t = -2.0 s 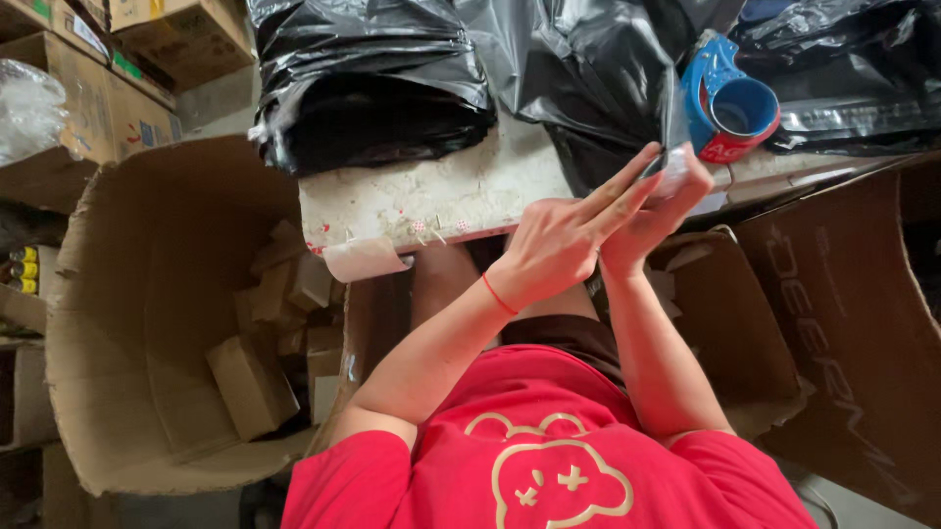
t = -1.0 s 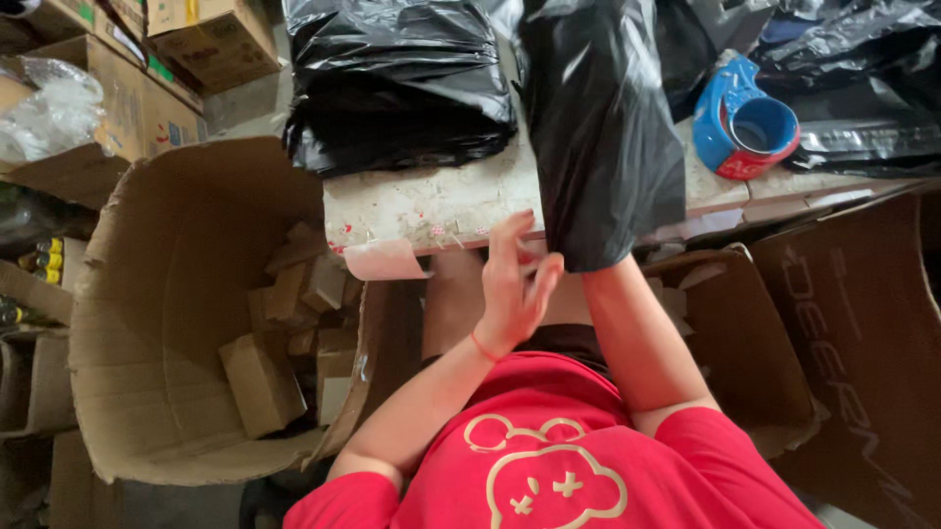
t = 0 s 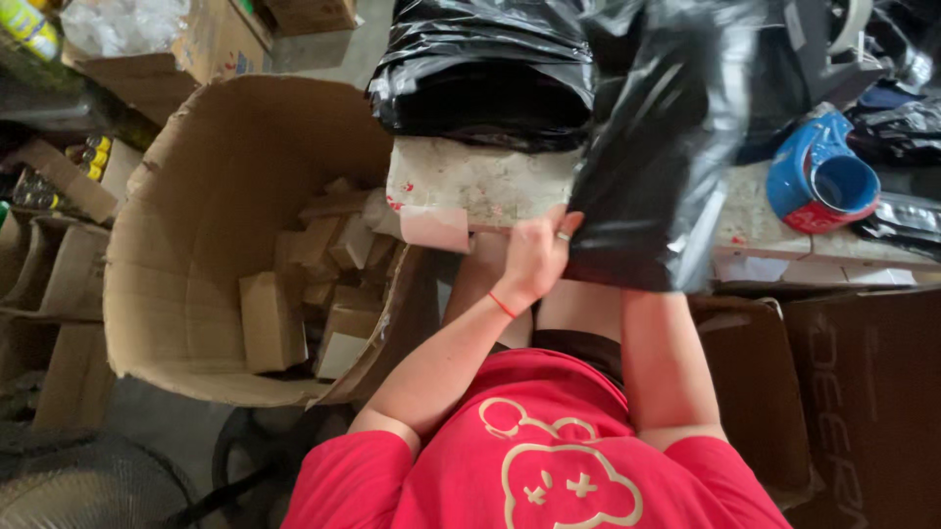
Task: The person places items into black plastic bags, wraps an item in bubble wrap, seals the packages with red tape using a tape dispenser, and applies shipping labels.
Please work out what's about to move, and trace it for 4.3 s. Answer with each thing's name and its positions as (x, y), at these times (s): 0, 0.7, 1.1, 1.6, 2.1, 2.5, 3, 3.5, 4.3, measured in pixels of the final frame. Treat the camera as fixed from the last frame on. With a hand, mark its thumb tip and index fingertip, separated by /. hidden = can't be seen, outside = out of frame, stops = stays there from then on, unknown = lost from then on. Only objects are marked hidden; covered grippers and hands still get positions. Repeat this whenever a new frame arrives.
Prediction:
black plastic mailer bag: (662, 162) (627, 160) (638, 165) (636, 167) (652, 165) (655, 158) (652, 145) (656, 136) (613, 196)
left hand: (577, 214)/(568, 225) (569, 225)/(584, 203) (575, 233)/(580, 232) (602, 248)/(626, 238) (628, 242)/(645, 225) (623, 241)/(647, 230) (628, 244)/(641, 230) (619, 216)/(664, 183) (561, 219)/(596, 216)
right hand: (647, 140)/(652, 115) (635, 230)/(636, 207) (723, 269)/(750, 256) (734, 277)/(728, 268) (752, 265)/(749, 271) (738, 273)/(746, 266) (751, 291)/(737, 271) (798, 396)/(794, 394) (686, 158)/(701, 166)

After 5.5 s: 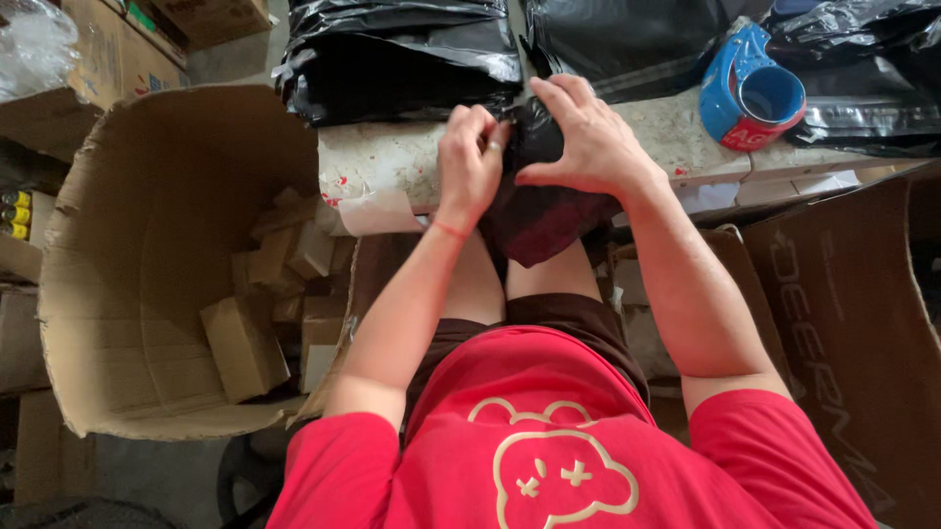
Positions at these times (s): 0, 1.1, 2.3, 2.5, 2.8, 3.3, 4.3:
black plastic mailer bag: (544, 184) (538, 157) (554, 153) (566, 157) (569, 148) (563, 147) (541, 170)
blue tape dispenser with red tape: (751, 93) (751, 93) (751, 93) (751, 93) (751, 93) (746, 45) (605, 119)
left hand: (504, 128)/(486, 126) (512, 123)/(512, 108) (527, 135)/(509, 119) (539, 167)/(566, 137) (561, 210)/(569, 141) (569, 206)/(569, 149) (561, 188)/(541, 162)
right hand: (524, 182)/(539, 79) (574, 113)/(582, 75) (588, 140)/(587, 135) (626, 162)/(609, 156) (681, 140)/(718, 104) (787, 32)/outside (600, 110)/(618, 53)

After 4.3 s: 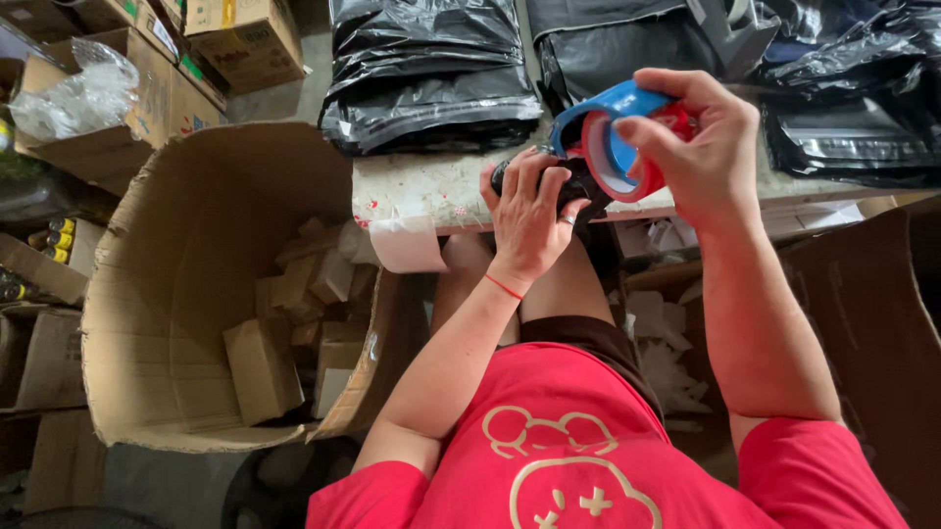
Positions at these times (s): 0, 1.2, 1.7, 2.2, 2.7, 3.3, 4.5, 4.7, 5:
black plastic mailer bag: (566, 184) (601, 175) (599, 180) (589, 162) (578, 176) (612, 170) (580, 152) (576, 150) (565, 144)
blue tape dispenser with red tape: (625, 140) (677, 145) (679, 127) (620, 78) (645, 189) (663, 239) (644, 226) (628, 200) (674, 198)
left hand: (584, 202)/(567, 176) (595, 171)/(584, 169) (586, 168)/(574, 169) (593, 204)/(583, 178) (586, 189)/(558, 139) (590, 209)/(574, 133) (530, 135)/(508, 130) (536, 126)/(514, 125) (522, 120)/(535, 111)
right hand: (623, 127)/(639, 78) (754, 109)/(742, 83) (771, 82)/(743, 64) (653, 32)/(657, 14) (660, 210)/(673, 158) (664, 280)/(678, 235) (624, 255)/(638, 215) (610, 224)/(611, 186) (658, 219)/(657, 178)

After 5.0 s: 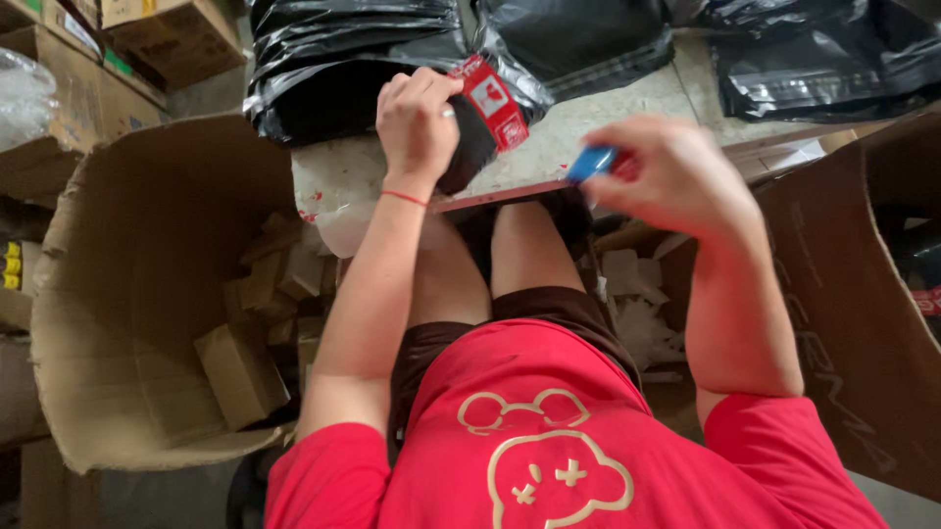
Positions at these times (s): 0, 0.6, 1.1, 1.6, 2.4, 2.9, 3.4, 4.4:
blue tape dispenser with red tape: (603, 165) (653, 101) stops
white shipping label: (344, 229) (344, 229) (439, 236) (473, 210) (566, 220) (572, 220) (556, 222) (565, 220)
left hand: (448, 94)/(460, 84) (409, 194)/(353, 161) (417, 250)/(408, 218) (455, 227)/(457, 246) (522, 261)/(520, 248) (520, 265)/(519, 245) (516, 264)/(513, 246) (518, 275)/(514, 251)
right hand: (593, 187)/(588, 144) (574, 163)/(579, 135) (511, 215)/(506, 191) (520, 261)/(520, 254) (546, 256)/(546, 241) (545, 254)/(543, 239) (540, 256)/(540, 244) (538, 259)/(542, 246)

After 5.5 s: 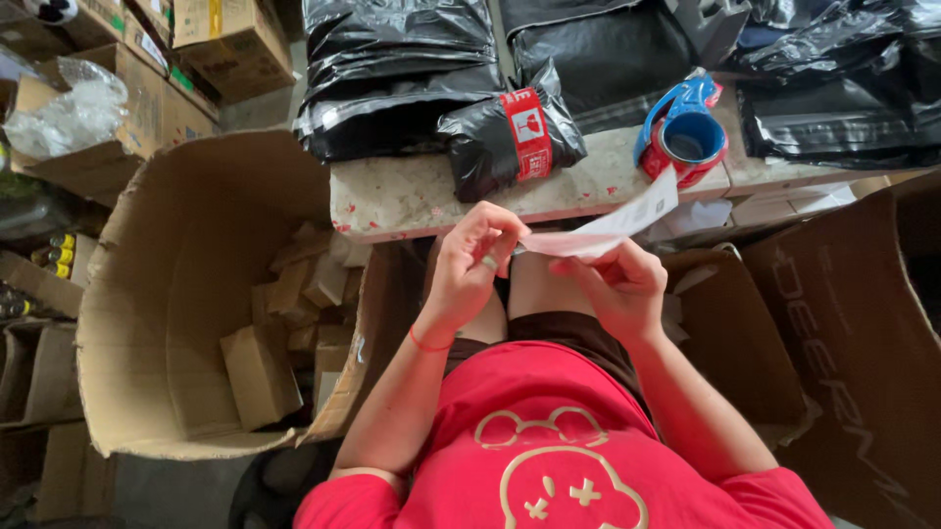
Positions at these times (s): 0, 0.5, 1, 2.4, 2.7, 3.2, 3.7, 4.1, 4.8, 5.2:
black plastic mailer bag: (510, 140) (510, 140) (510, 140) (510, 140) (510, 140) (510, 140) (510, 140) (521, 117) (533, 122) (533, 146)
white shipping label: (606, 228) (560, 227) (558, 250) (523, 169) (524, 148) (518, 135) (521, 132) (516, 141) (534, 128) (528, 158)
white label backing paper: hidden hidden hidden (506, 247) (490, 224) (485, 216) (486, 224) (508, 237) (673, 317) hidden
left hand: (508, 238)/(514, 236) (533, 253)/(529, 248) (532, 277)/(535, 262) (504, 149)/(495, 125) (506, 104)/(544, 82) (519, 128)/(547, 45) (519, 138)/(521, 98) (534, 161)/(505, 78) (545, 168)/(527, 86) (527, 197)/(559, 139)
right hand: (572, 264)/(577, 265) (556, 277)/(560, 272) (582, 244)/(592, 244) (516, 275)/(512, 268) (490, 253)/(490, 246) (494, 243)/(492, 236) (495, 252)/(493, 244) (524, 256)/(527, 253) (657, 334)/(677, 320) (565, 203)/(614, 144)

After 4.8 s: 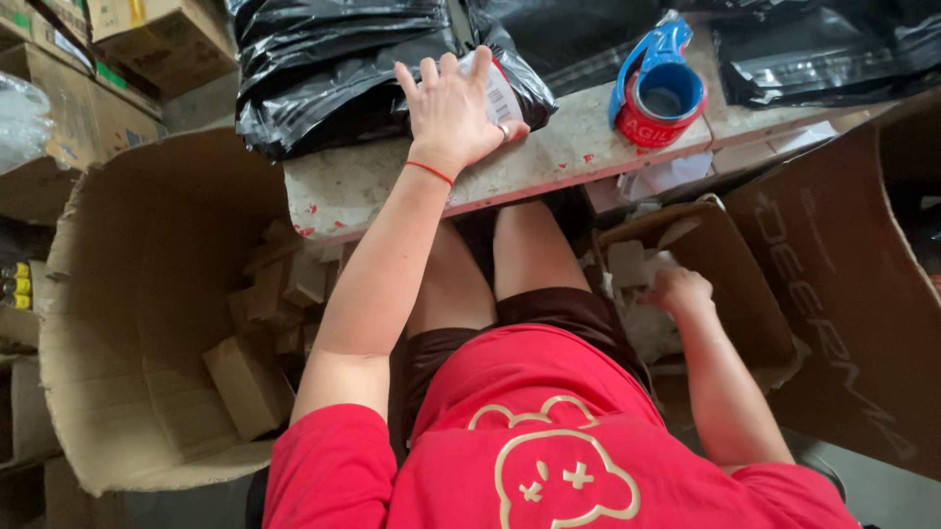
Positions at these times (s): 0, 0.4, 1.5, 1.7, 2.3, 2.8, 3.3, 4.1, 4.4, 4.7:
black plastic mailer bag: (493, 100) (495, 136) hidden hidden hidden hidden hidden hidden hidden hidden
white shipping label: (496, 97) (492, 136) hidden hidden hidden hidden hidden hidden hidden hidden
bubble-wrapped bottle: hidden hidden (362, 159) (362, 159) (377, 203) (284, 179) (427, 232) (419, 182) (417, 172) (477, 132)
white shipping label: hidden hidden hidden hidden hidden (307, 175) hidden hidden hidden (400, 301)
left hand: (512, 141)/(483, 48) (496, 177)/(523, 114) (345, 204)/(298, 181) (355, 211)/(319, 190) (381, 209)/(339, 195) (248, 189)/(217, 181) (410, 267)/(348, 255) (412, 229)/(406, 225) (435, 249)/(427, 252) (344, 313)/(340, 309)
right hand: (643, 293)/(661, 276) (537, 180)/(584, 112) (472, 198)/(484, 187) (489, 229)/(506, 216) (514, 312)/(520, 285) (476, 240)/(484, 226) (477, 279)/(514, 200) (457, 218)/(474, 174) (448, 227)/(479, 174) (544, 151)/(505, 155)

